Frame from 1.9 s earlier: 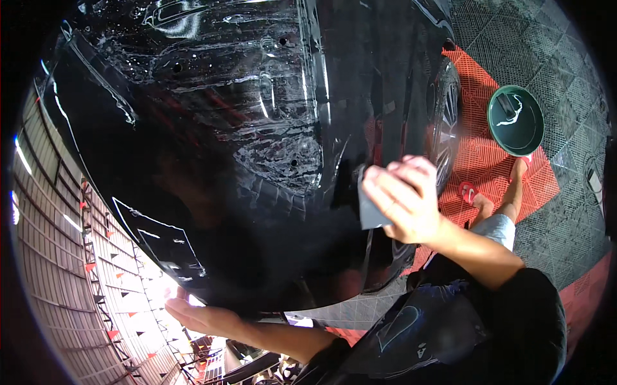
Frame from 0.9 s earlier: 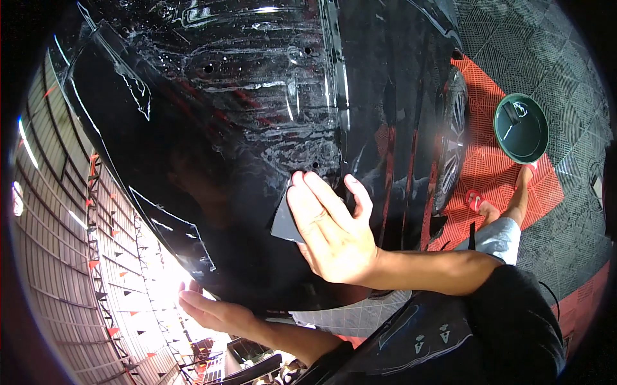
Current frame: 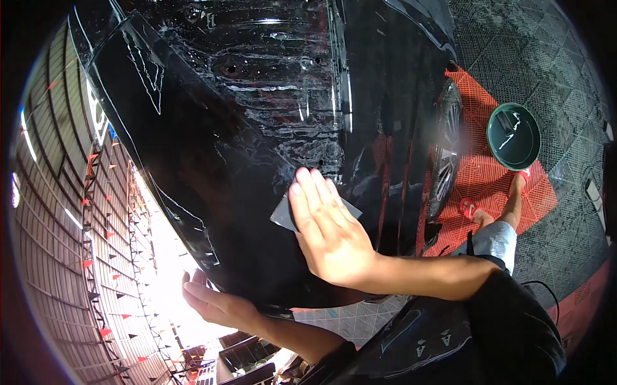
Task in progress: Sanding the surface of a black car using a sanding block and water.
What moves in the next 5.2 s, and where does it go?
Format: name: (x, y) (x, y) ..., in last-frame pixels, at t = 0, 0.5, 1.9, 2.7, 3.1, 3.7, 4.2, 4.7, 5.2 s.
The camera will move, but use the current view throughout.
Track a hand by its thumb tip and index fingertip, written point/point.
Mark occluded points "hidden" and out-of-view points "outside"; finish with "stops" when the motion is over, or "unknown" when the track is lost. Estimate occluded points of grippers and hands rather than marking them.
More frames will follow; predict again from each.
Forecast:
dark gray folded sandpaper: (307, 206) (306, 221) (191, 124) (156, 90) (148, 62) (150, 78) (150, 77) (173, 88) (251, 172)
left hand: (186, 285)/(188, 273) (190, 287)/(191, 276) (203, 286)/(203, 275) (208, 284)/(207, 273) (207, 280)/(206, 272) (205, 281)/(204, 270) stops
right hand: (314, 231)/(304, 192) (306, 233)/(299, 196) (220, 162)/(209, 101) (164, 101)/(157, 48) (168, 86)/(154, 35) (171, 94)/(156, 40) (166, 91)/(146, 37) (206, 131)/(192, 72) (266, 192)/(252, 137)

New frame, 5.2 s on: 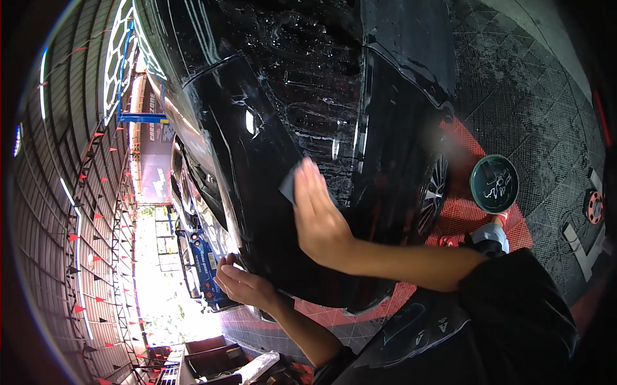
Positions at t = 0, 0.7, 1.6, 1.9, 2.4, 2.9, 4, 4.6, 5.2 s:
dark gray folded sandpaper: (294, 186) (402, 224) (500, 176) (483, 186) (494, 173) (496, 180) (473, 177) (294, 153) (260, 107)
left hand: (223, 268)/(224, 260) (265, 213)/(244, 184) (340, 241)/(336, 212) (361, 268)/(356, 245) (314, 214)/(316, 190) (291, 131)/(268, 82) (280, 98)/(200, 62) (230, 255)/(214, 251) (247, 262)/(226, 259)
right hand: (300, 201)/(300, 162) (412, 220)/(406, 210) (508, 167)/(492, 167) (499, 171)/(474, 174) (495, 171)/(471, 180) (502, 173)/(479, 180) (470, 177)/(454, 180) (310, 175)/(281, 124) (279, 133)/(255, 72)

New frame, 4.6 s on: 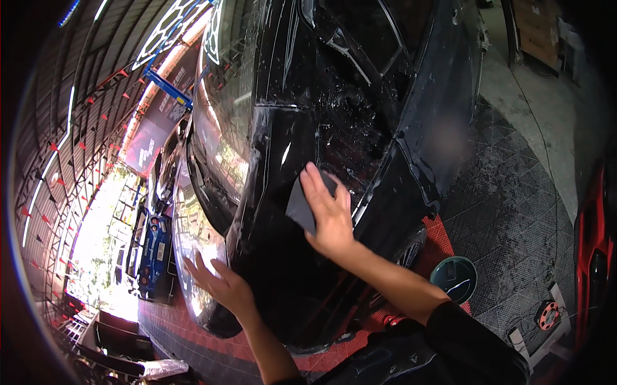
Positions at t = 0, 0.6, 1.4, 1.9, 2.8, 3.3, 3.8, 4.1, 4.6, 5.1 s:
dark gray folded sandpaper: (305, 202) (297, 155) (304, 148) (305, 226) (355, 247) (378, 256) (437, 260) (439, 268) (444, 284) (485, 258)
left hand: (212, 260)/(196, 250) (222, 273)/(203, 261) (228, 272)/(207, 264) (238, 270)/(215, 262) (266, 258)/(233, 247) (267, 257)/(237, 246) (250, 254)/(229, 248) (242, 258)/(225, 250) (245, 248)/(229, 242) (239, 249)/(225, 242)
right hand: (307, 224)/(307, 176) (299, 181)/(309, 127) (310, 173)/(300, 124) (304, 227)/(300, 184) (310, 203)/(321, 169) (368, 255)/(371, 236) (442, 264)/(443, 268) (432, 280)/(430, 268) (442, 289)/(431, 271) (483, 257)/(477, 250)

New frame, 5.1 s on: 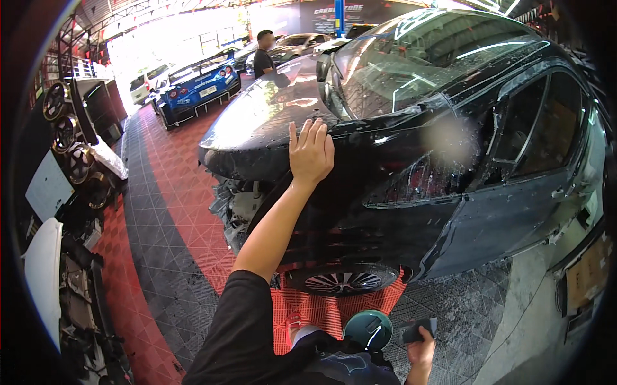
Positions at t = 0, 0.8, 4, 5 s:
dark gray folded sandpaper: (419, 330) (390, 326) (357, 354) (479, 86)
left hand: (328, 138)/(325, 125) (332, 141)/(328, 124) (222, 113)/(224, 110) (441, 157)/(446, 122)
right hand: (420, 327)/(420, 320) (392, 325)/(390, 319) (360, 346)/(356, 349) (466, 85)/(469, 91)

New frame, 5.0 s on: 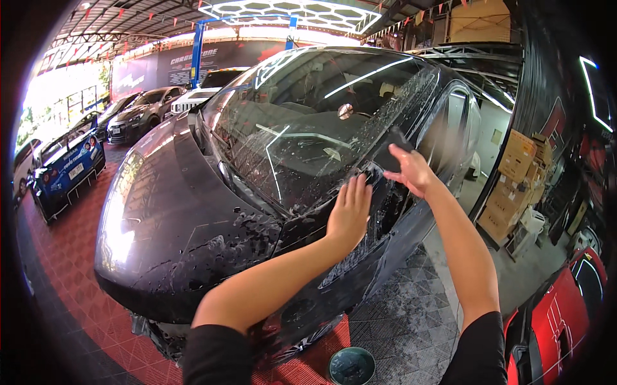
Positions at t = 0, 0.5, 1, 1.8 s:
dark gray folded sandpaper: (399, 141) (372, 136) (367, 132) (343, 232)
left hand: (370, 213)/(369, 181) (376, 193)/(375, 168) (367, 191)/(350, 170) (166, 286)/(170, 282)
right hand: (390, 144)/(385, 145) (367, 131)/(365, 142) (364, 130)/(365, 139) (355, 230)/(341, 200)

